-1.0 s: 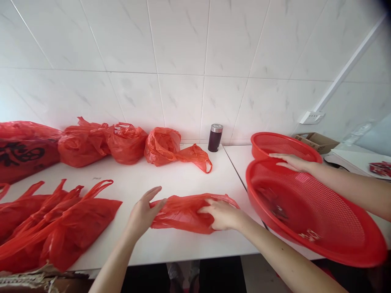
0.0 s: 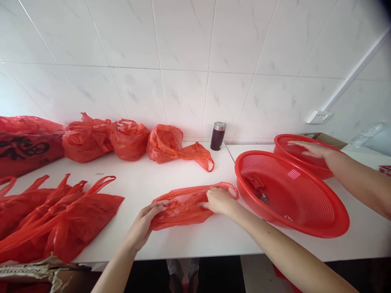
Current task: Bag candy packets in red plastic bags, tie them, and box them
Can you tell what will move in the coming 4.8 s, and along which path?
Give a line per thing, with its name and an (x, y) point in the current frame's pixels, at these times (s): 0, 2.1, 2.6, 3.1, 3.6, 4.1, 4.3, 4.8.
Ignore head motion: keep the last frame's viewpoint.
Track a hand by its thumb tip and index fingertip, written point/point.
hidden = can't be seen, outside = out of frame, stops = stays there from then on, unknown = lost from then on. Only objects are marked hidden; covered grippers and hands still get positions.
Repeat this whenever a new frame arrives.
red plastic bag for candy: (186, 208) (204, 215) (201, 217) (203, 216) (199, 212) (199, 213) (198, 212) (189, 217)
dark red candy packets: (263, 197) hidden (238, 175) (217, 167) (181, 209) stops
red and white candy packet: (288, 218) hidden hidden hidden hidden hidden (213, 181) (188, 211)
left hand: (162, 207)/(168, 201) (178, 219)/(170, 197) (165, 225)/(156, 208) (173, 225)/(170, 227) (161, 215)/(161, 219) (161, 217)/(161, 221) (160, 215)/(161, 218) (143, 217)/(144, 211)

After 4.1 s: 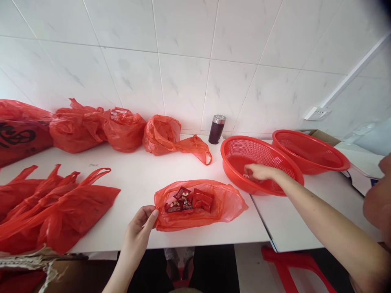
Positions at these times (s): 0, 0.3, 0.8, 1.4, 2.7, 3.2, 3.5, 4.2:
red plastic bag for candy: (197, 205) (195, 204) (187, 209) (184, 199) (162, 189) (166, 183) (174, 189) (178, 182)
red and white candy packet: hidden (212, 175) (185, 203) hidden hidden hidden hidden hidden
left hand: (158, 209)/(159, 212) (157, 206)/(159, 210) (140, 208)/(140, 202) (128, 133)/(140, 153) (175, 132)/(173, 151) (171, 160)/(173, 163) (162, 153)/(171, 150) (150, 175)/(154, 183)

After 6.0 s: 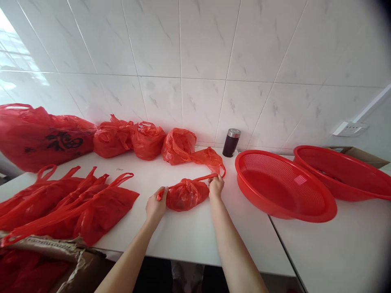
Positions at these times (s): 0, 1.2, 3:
red plastic bag for candy: (186, 195) outside hidden
left hand: (167, 187)/(168, 195) outside unknown
right hand: (214, 175)/(210, 173) (195, 183)/(197, 181) (98, 264)/(73, 252)

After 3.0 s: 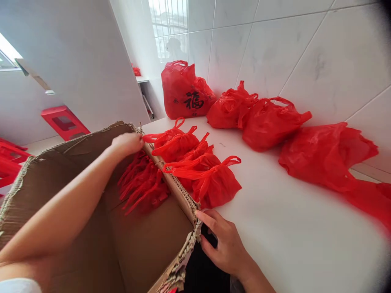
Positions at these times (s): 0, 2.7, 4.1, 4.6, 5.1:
small tied red bag 2: (199, 167) (199, 167) hidden (170, 218) (170, 218)

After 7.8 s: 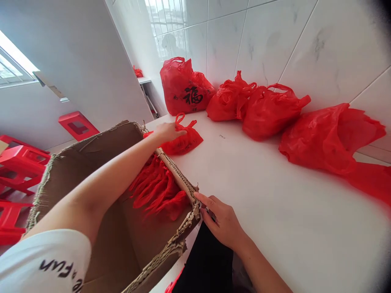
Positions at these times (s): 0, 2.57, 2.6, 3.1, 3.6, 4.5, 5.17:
small tied red bag 4: (180, 143) (172, 210) (172, 210) (172, 210) (172, 210) hidden hidden
small tied red bag 5: (191, 135) (191, 135) (174, 136) (141, 160) (155, 185) (177, 222) (171, 220)
left hand: (183, 130)/(175, 129) (175, 127)/(165, 125) (176, 129)/(167, 127) (132, 150)/(144, 155) unknown

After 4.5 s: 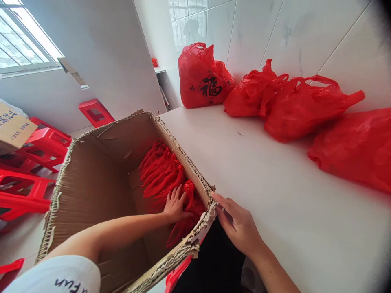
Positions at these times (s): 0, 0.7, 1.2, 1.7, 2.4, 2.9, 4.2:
spare red plastic bag: hidden hidden outside outside outside (366, 212) (359, 189)
left hand: (190, 214)/(189, 192) (179, 175)/(172, 166) (188, 177)/(183, 170) (179, 156)/(178, 152) (272, 190)/(265, 177) outside outside
right hand: (221, 211)/(212, 194) (220, 212)/(212, 194) (219, 211)/(211, 194) (220, 212)/(211, 194) (366, 212)/(354, 195) outside unknown

